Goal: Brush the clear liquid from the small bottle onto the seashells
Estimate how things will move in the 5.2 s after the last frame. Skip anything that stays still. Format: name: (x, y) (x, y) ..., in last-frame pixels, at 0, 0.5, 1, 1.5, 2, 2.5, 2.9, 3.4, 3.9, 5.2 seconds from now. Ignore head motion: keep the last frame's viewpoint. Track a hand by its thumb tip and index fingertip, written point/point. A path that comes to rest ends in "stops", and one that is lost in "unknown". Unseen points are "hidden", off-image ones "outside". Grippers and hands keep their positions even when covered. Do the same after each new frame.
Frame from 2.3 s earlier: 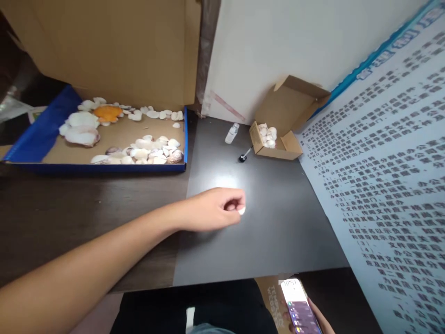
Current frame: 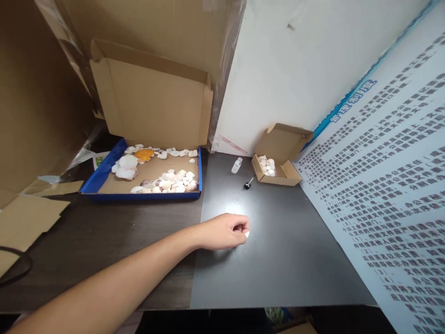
small white seashell: (247, 234) (246, 235) (248, 224) (240, 209) (234, 194) (231, 190) (233, 192) (235, 195) (233, 196) (239, 193)
black bottle cap with brush: (248, 185) (248, 185) (248, 185) (254, 185) (259, 185) (262, 185) (268, 186) (264, 184) (265, 185) (257, 186)
left hand: (243, 240)/(243, 239) (245, 240)/(243, 238) (252, 228)/(243, 226) (247, 210)/(238, 209) (237, 197)/(230, 198) (234, 194)/(229, 195) (238, 193)/(230, 198) (239, 196)/(233, 200) (237, 197)/(232, 201) (240, 197)/(239, 198)

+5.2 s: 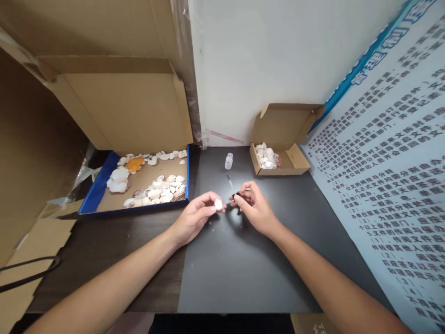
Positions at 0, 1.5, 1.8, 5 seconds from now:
small white seashell: (218, 204) (213, 203) (210, 198) (208, 197)
black bottle cap with brush: (236, 196) (227, 201) (223, 202) (217, 208)
left hand: (219, 209)/(219, 209) (212, 208)/(215, 209) (209, 201)/(210, 205) (208, 201)/(206, 204)
right hand: (236, 197)/(242, 195) (221, 208)/(217, 200) (220, 207)/(217, 201) unknown

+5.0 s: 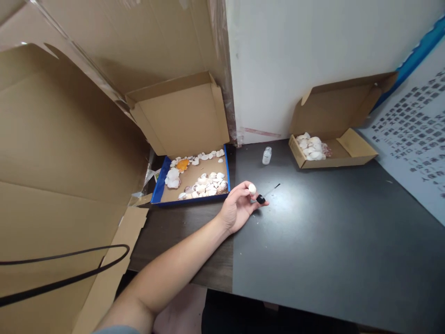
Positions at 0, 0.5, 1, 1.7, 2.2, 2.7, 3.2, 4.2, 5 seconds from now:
small white seashell: (252, 188) (251, 189) (253, 188) (207, 183) (194, 183) (257, 184) (270, 190) stops
black bottle cap with brush: (261, 199) (261, 199) (266, 200) (287, 191) (287, 192) (293, 197) (296, 194) (299, 199) (298, 196)
left hand: (252, 192)/(251, 195) (253, 192)/(251, 195) (252, 191)/(250, 197) (213, 188)/(209, 190) (192, 184)/(193, 183) (256, 185)/(252, 187) (273, 193)/(269, 195) (272, 195)/(268, 195) (273, 197)/(268, 197)

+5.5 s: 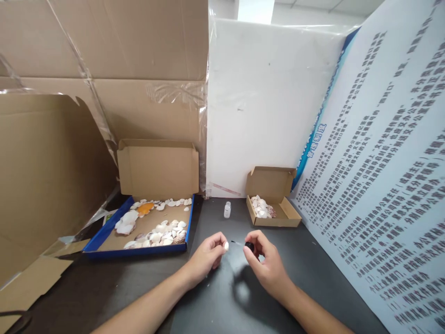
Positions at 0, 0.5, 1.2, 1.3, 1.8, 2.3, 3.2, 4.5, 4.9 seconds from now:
right hand: (245, 248)/(246, 248) (251, 242)/(249, 243) (250, 244)/(248, 245) (249, 246)/(247, 246) (247, 247)/(246, 248) (246, 248)/(243, 248) (245, 252)/(243, 250) (244, 256)/(246, 251) (243, 257)/(245, 252)

